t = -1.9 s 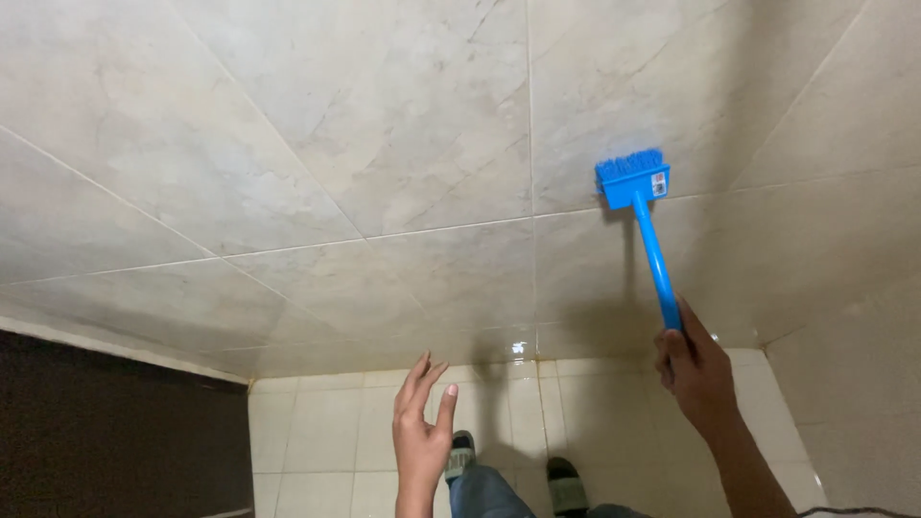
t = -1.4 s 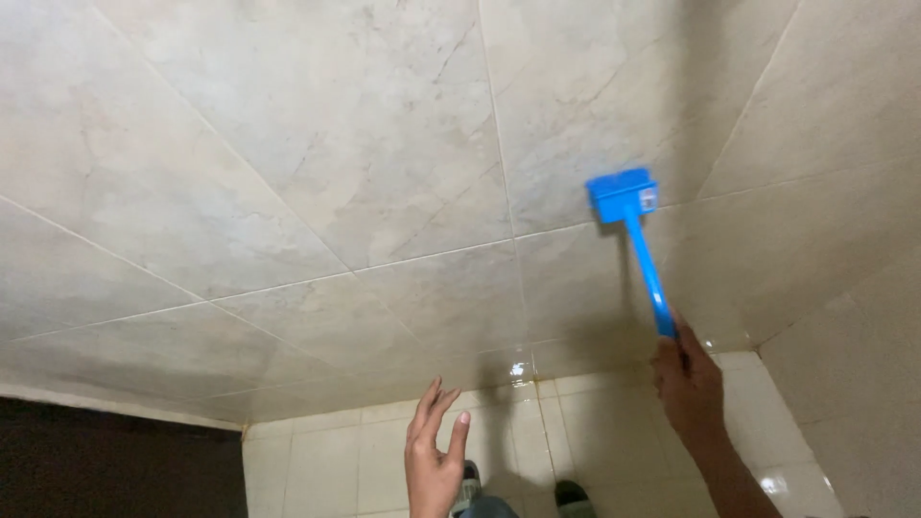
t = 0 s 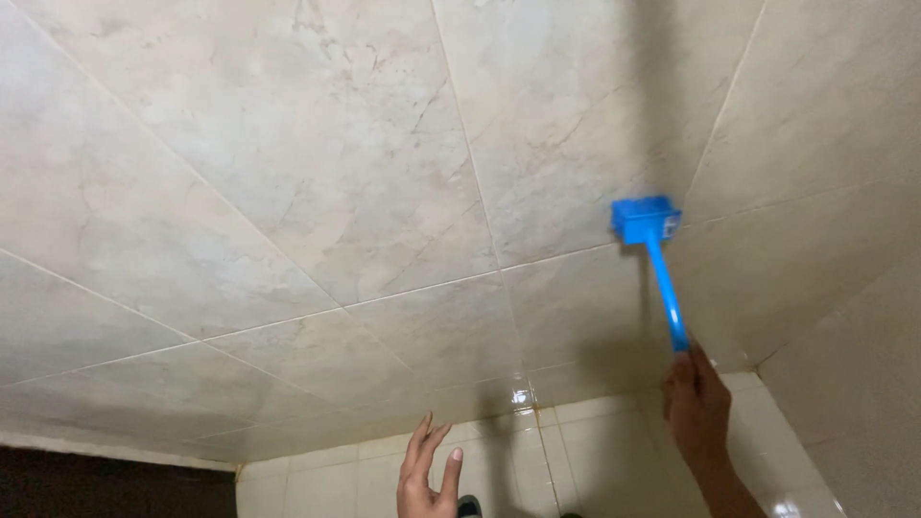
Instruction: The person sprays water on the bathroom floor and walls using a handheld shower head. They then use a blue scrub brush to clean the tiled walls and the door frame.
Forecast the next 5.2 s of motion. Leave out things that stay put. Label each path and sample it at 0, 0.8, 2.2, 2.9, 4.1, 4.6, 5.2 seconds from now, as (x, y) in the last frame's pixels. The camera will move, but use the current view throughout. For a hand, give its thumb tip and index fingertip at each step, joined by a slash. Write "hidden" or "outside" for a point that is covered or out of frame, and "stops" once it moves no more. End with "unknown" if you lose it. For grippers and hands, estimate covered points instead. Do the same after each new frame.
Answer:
blue scrub brush: (658, 259) (611, 251) (427, 300) (445, 311) (530, 289) (546, 281) (431, 305)
left hand: (456, 451)/(446, 426) (353, 428)/(334, 398) (271, 399)/(259, 361) (273, 392)/(256, 359) (277, 396)/(262, 366) stops
right hand: (675, 360)/(676, 335) (619, 350)/(595, 350) (444, 389)/(447, 419) (457, 397)/(457, 426) (522, 373)/(505, 403) (532, 368)/(516, 398) (453, 382)/(461, 397)

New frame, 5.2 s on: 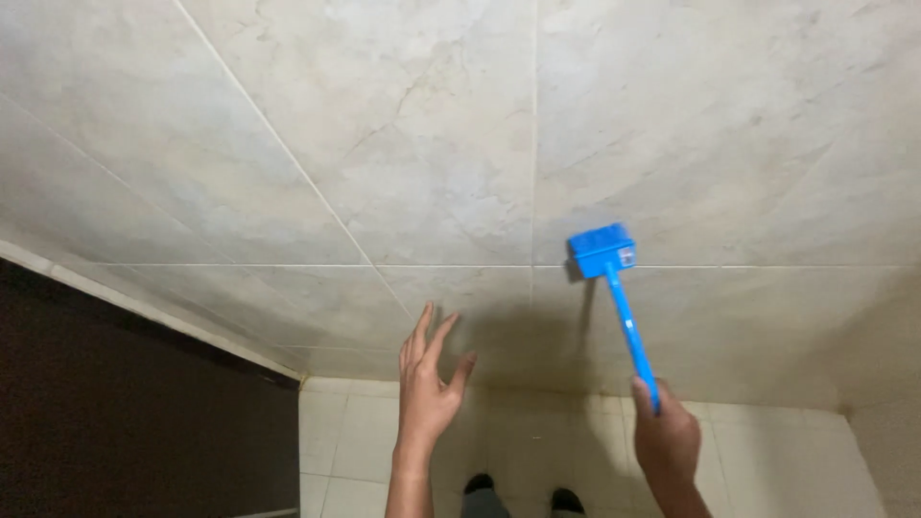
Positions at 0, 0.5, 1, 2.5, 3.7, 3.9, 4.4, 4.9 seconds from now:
blue scrub brush: (619, 295) (601, 292) (445, 309) (353, 329) (356, 337) (354, 336) (360, 331) (445, 280)
left hand: (471, 356)/(455, 315) (377, 352)/(362, 313) (297, 355)/(293, 317) (282, 367)/(271, 330) (268, 368)/(259, 338) (268, 369)/(259, 339) (266, 369)/(258, 339) (271, 364)/(263, 333)
right hand: (638, 384)/(637, 400) (581, 377)/(565, 407) (437, 387)/(435, 409) (361, 397)/(377, 413) (361, 398)/(382, 413) (359, 394)/(378, 410) (362, 389)/(380, 407) (424, 360)/(425, 388)

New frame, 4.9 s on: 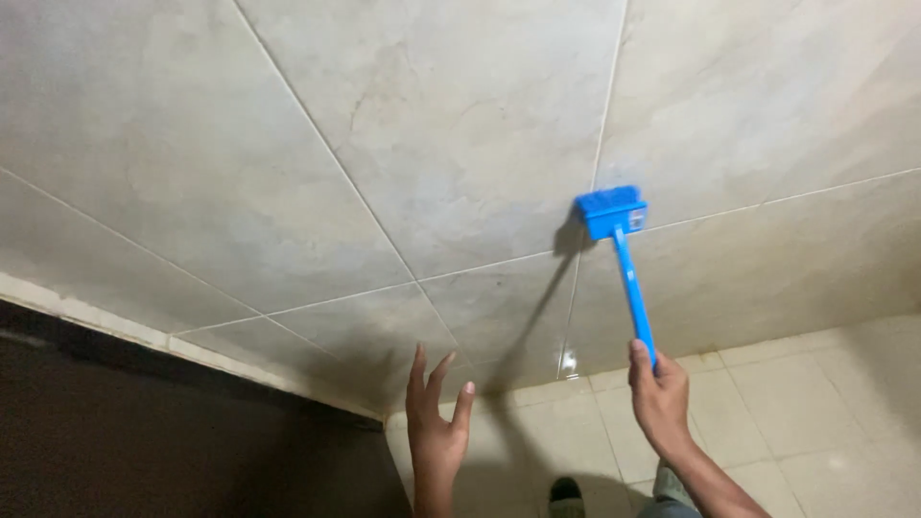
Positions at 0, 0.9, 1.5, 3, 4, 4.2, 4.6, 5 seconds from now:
blue scrub brush: (625, 259) (775, 244) (736, 257) (689, 268) (687, 286) (706, 281) (683, 290) (770, 273)
left hand: (471, 385)/(451, 355) (468, 369)/(453, 338) (470, 366)/(455, 335) (483, 313)/(463, 271) (485, 339)/(467, 300) (485, 342)/(466, 303) (482, 345)/(463, 307) (507, 343)/(486, 306)
right hand: (629, 346)/(631, 377) (760, 327)/(739, 364) (740, 337)/(725, 375) (714, 353)/(711, 382) (698, 368)/(700, 406) (714, 365)/(709, 403) (700, 370)/(695, 407) (767, 350)/(752, 388)

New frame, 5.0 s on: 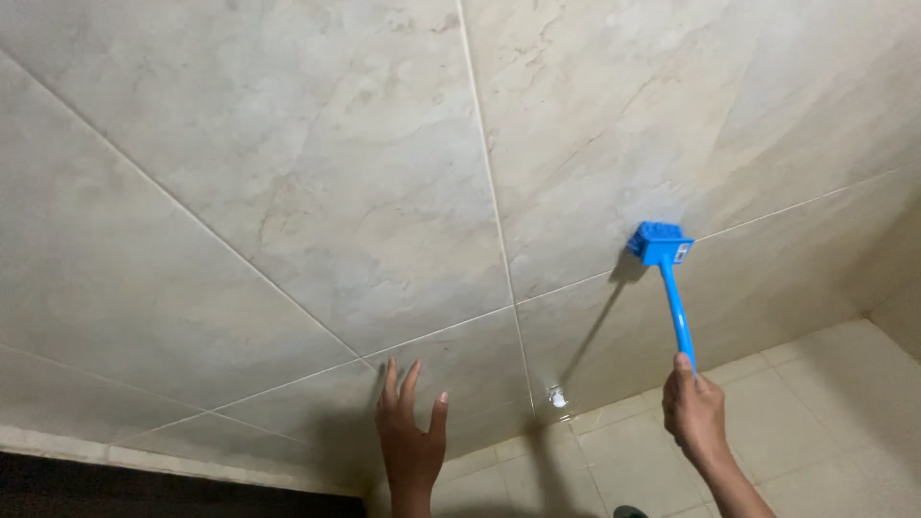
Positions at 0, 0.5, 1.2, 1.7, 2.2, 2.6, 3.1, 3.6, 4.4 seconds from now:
blue scrub brush: (671, 285) (629, 281) (695, 261) (805, 216) (744, 252) (736, 239) (813, 219) (785, 230) (765, 240)
left hand: (443, 395)/(417, 361) (517, 363)/(492, 327) (572, 345)/(547, 308) (581, 339)/(554, 303) (577, 331)/(550, 299) (580, 341)/(555, 303) (571, 350)/(544, 316) (573, 335)/(552, 305) (582, 338)/(564, 303)
right hand: (683, 357)/(677, 395) (673, 354)/(677, 377) (745, 327)/(759, 360) (819, 282)/(817, 319) (780, 316)/(787, 354) (770, 306)/(776, 343) (823, 283)/(822, 323) (811, 294)/(813, 333) (803, 304)/(815, 343)

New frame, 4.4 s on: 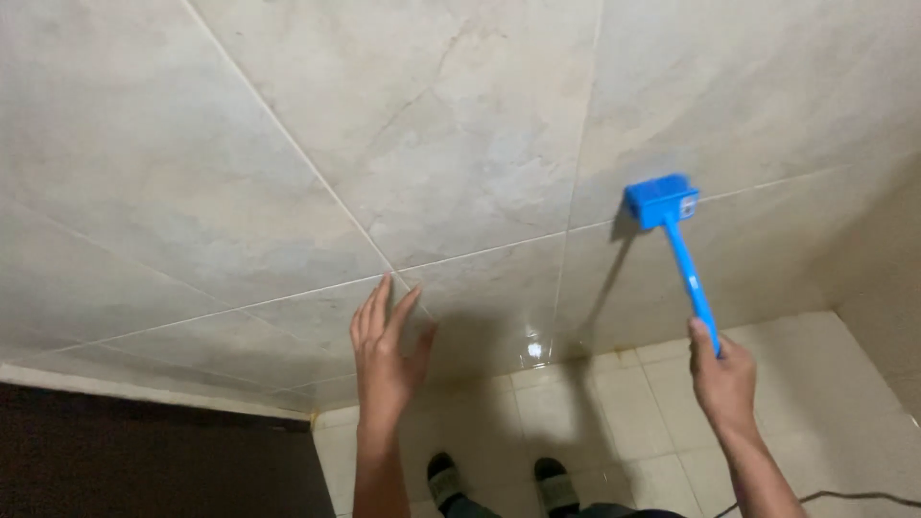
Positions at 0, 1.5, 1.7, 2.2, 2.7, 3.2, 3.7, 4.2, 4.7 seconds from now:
blue scrub brush: (679, 248) (648, 272) (692, 247) (527, 293) (518, 289) (558, 265) (439, 340) (609, 359) (558, 272)
left hand: (431, 329)/(415, 291) (391, 350)/(379, 320) (383, 347)/(370, 317) (330, 356)/(313, 320) (253, 392)/(234, 361) (229, 423)/(202, 394) (225, 459)/(197, 430) (228, 472)/(204, 444) (233, 491)/(205, 463)
right hand: (693, 326)/(696, 367) (664, 350)/(669, 390) (689, 339)/(686, 385) (536, 383)/(540, 410) (513, 379)/(508, 422) (551, 355)/(545, 403) (468, 422)/(476, 460) (605, 377)/(585, 404) (564, 365)/(571, 406)

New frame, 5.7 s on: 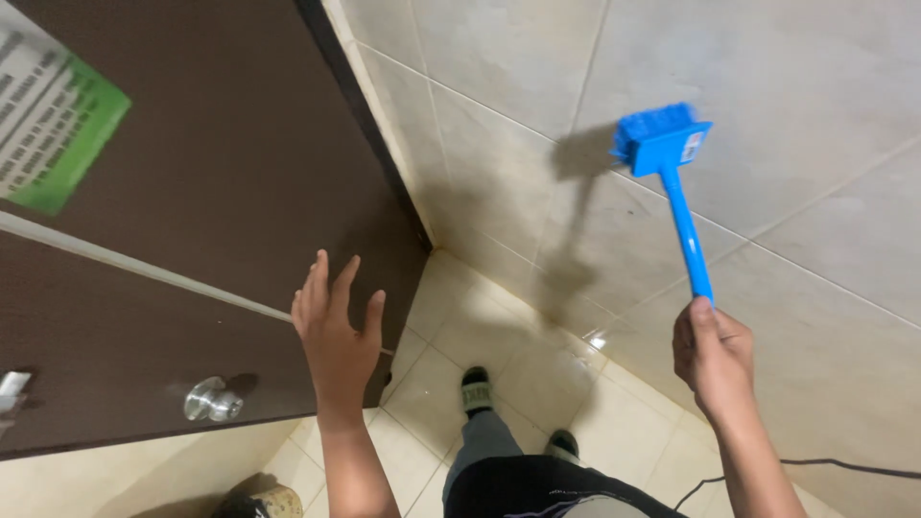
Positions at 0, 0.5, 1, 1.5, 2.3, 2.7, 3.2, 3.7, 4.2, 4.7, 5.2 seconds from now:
blue scrub brush: (676, 194) (460, 213) (430, 201) (407, 191) (408, 221) (405, 242) (425, 208) (411, 237) (399, 262) (383, 155) (406, 125)
left hand: (379, 292)/(356, 262) (290, 310)/(270, 283) (276, 310)/(258, 285) (281, 308)/(264, 282) (296, 311)/(279, 285) (297, 316)/(275, 288) (298, 321)/(277, 292) (299, 320)/(279, 292) (310, 319)/(288, 288) (322, 318)/(300, 288) (353, 298)/(336, 269)
right hand: (703, 298)/(691, 344) (511, 288)/(513, 326) (473, 266)/(478, 305) (458, 254)/(461, 289) (452, 278)/(462, 310) (448, 292)/(461, 323) (463, 264)/(475, 296) (454, 286)/(470, 317) (444, 301)/(465, 330) (428, 211)/(440, 243) (446, 173)/(455, 203)

